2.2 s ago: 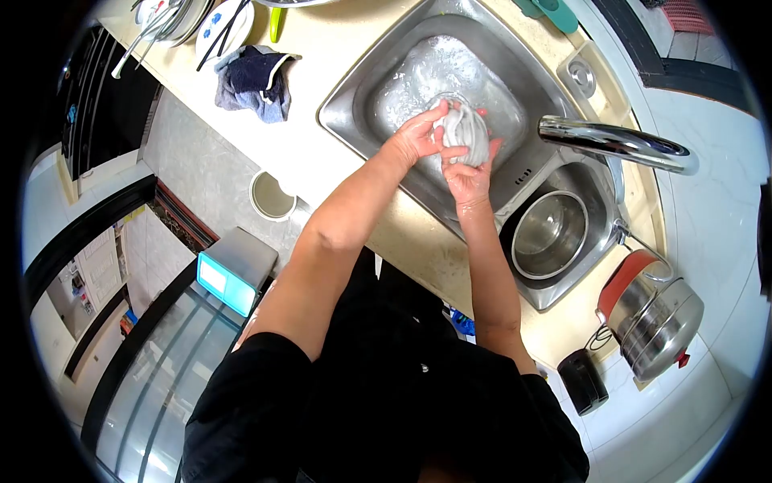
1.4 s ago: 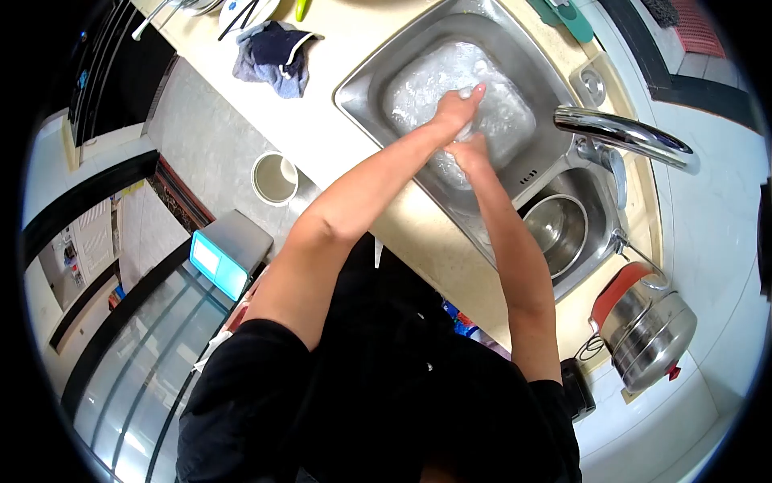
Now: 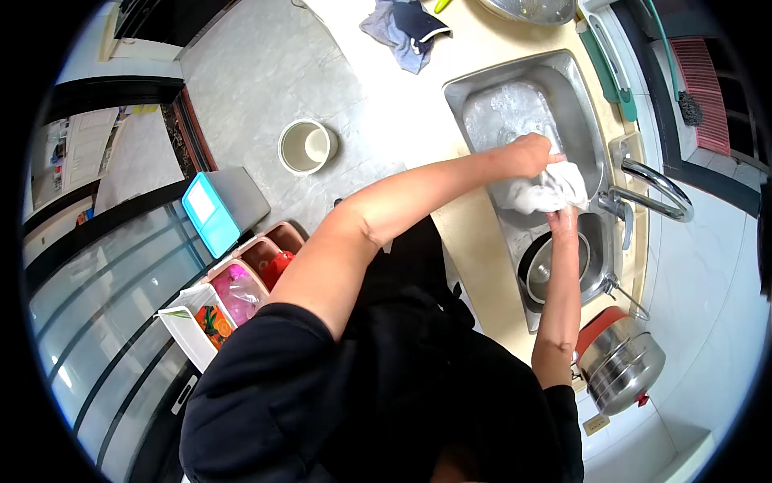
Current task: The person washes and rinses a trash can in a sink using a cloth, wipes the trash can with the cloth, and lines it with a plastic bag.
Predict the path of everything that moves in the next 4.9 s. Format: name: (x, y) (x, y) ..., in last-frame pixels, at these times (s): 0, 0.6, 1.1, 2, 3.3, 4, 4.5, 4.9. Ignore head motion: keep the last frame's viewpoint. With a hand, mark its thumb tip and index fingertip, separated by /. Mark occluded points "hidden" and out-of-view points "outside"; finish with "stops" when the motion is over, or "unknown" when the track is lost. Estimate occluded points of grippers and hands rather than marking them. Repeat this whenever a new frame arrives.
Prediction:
white cleaning cloth: (551, 190) (308, 115) (299, 159) (314, 156) (277, 134) (281, 110) (251, 156) (251, 143)
round off-white trash can: (308, 146) (308, 146) (308, 146) (308, 144) (270, 129) (272, 127) (254, 125) (243, 123)
left hand: (564, 157)/(537, 156) (275, 55)/(291, 59) (301, 146)/(311, 145) (298, 162)/(302, 163) (250, 166)/(253, 156) (245, 165)/(249, 155) (234, 158)/(234, 148) (231, 157)/(231, 150)
right hand: (564, 178)/(559, 167) (327, 121)/(330, 101) (304, 131)/(285, 143) (317, 144)/(315, 149) (276, 141)/(275, 143) (272, 116)/(293, 103) (261, 157)/(257, 153) (262, 163)/(254, 147)

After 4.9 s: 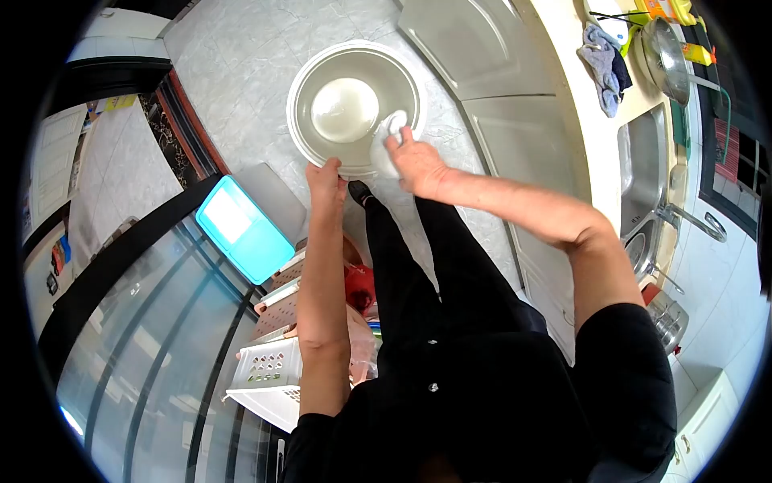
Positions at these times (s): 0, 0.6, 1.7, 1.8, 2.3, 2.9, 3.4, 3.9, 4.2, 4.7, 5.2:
white cleaning cloth: (387, 141) (402, 125) hidden hidden (371, 173) (411, 168) (451, 136) (405, 131) (350, 134) (423, 121) (377, 124)
round off-white trash can: (355, 107) (345, 129) (359, 196) (352, 193) (312, 162) (284, 141) (262, 130) (261, 129) (260, 131) (258, 130) (249, 127)
left hand: (338, 159)/(333, 148) (334, 184)/(336, 173) (319, 230)/(334, 218) (312, 226)/(328, 214) (325, 216)/(327, 202) (295, 165)/(296, 163) (274, 146)/(277, 144) (271, 142)/(280, 137) (280, 142)/(282, 139) (277, 142)/(276, 141) (265, 140)/(267, 136)
right hand: (413, 173)/(394, 148) (404, 153)/(413, 117) (413, 150)/(401, 156) (406, 153)/(398, 158) (375, 151)/(358, 158) (418, 158)/(416, 164) (445, 133)/(451, 138) (382, 126)/(401, 117) (337, 142)/(336, 127) (400, 122)/(403, 106) (363, 124)/(366, 111)

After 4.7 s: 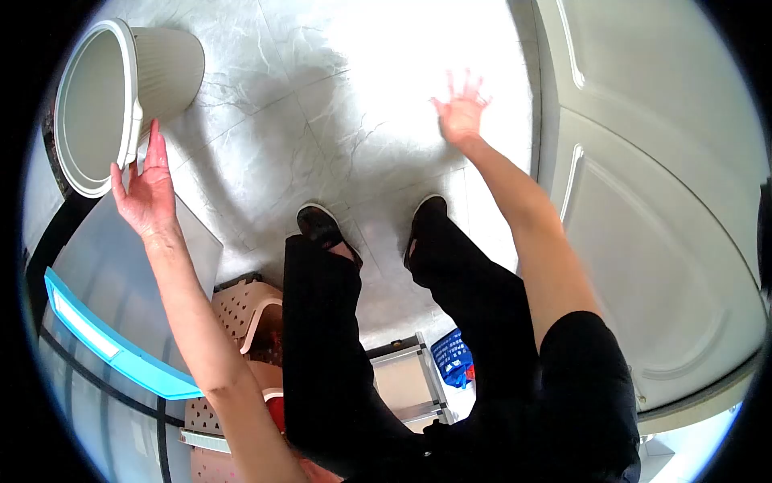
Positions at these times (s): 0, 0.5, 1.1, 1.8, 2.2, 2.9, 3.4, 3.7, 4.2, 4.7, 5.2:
white cleaning cloth: (461, 103) (373, 88) (450, 161) (670, 424) hidden (698, 318) stops
round off-white trash can: (127, 99) (108, 98) (100, 92) stops
red plastic bag: hidden hidden hidden hidden (486, 373) (486, 373) (486, 373) (488, 372) (499, 408) (545, 445) (599, 454)
left hand: (117, 162)/(135, 140) (96, 157)/(116, 130) (272, 260)/(246, 212) unknown
right hand: (429, 101)/(447, 69) (349, 89)/(362, 61) (472, 207)/(467, 176) unknown

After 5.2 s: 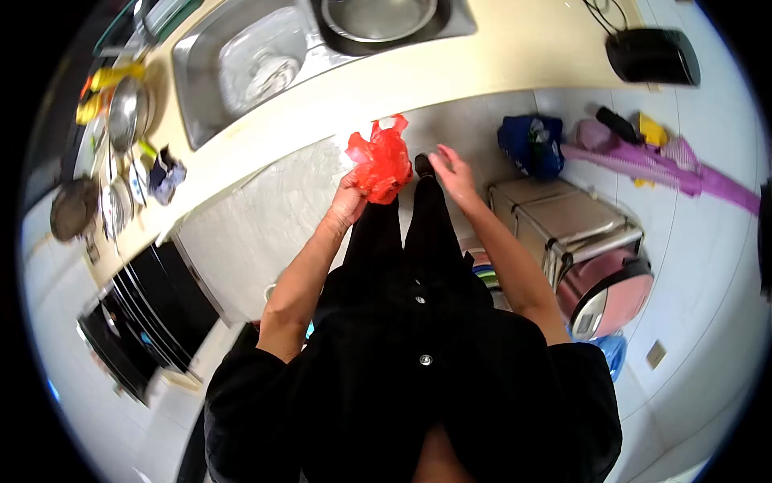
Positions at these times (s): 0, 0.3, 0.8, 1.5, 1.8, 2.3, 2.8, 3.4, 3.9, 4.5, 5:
red plastic bag: (380, 161) (355, 182) (305, 219) (231, 307) (237, 306) (235, 326) (271, 326) (261, 323) (277, 305) (283, 301) (277, 304)
left hand: (372, 188)/(375, 161) (368, 242)/(359, 213) (299, 265)/(265, 270) (229, 310)/(225, 301) (216, 322)/(206, 315) (251, 349)/(244, 347) (286, 357)/(280, 357) (273, 342)/(269, 344) (287, 321)/(281, 320) (286, 312)/(283, 313) (290, 308)/(281, 313)
right hand: (431, 157)/(441, 143) (378, 161)/(369, 152) (310, 180)/(300, 180) (223, 289)/(208, 284) (250, 285)/(250, 284) (227, 305)/(231, 301) (268, 292)/(272, 287) (262, 301)/(259, 304) (285, 294)/(281, 301) (287, 291)/(288, 292) (272, 294)/(263, 295)

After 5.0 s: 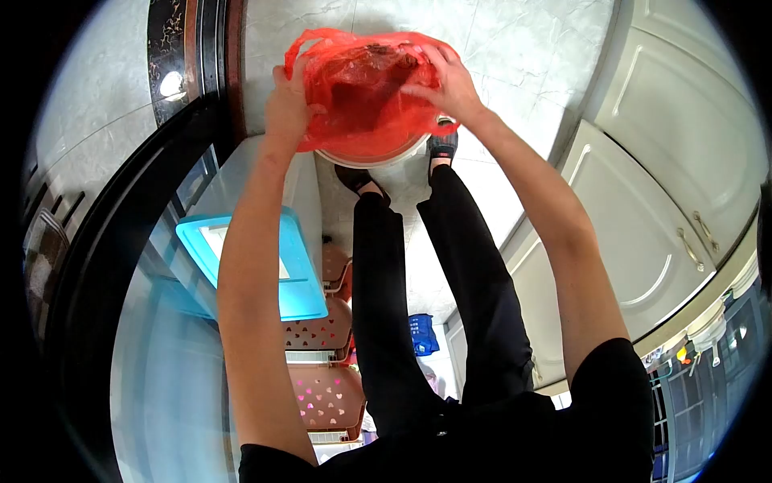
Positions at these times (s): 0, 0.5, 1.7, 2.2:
round off-white trash can: (372, 109) (372, 109) (336, 62) (321, 57)
red plastic bag: (368, 93) (364, 106) (336, 65) (323, 58)
left hand: (318, 105)/(305, 58) (318, 124)/(309, 99) (335, 121)/(308, 107) (314, 125)/(269, 133)
right hand: (408, 90)/(417, 44) (438, 96)/(439, 81) (399, 54)/(400, 65) (384, 52)/(397, 35)

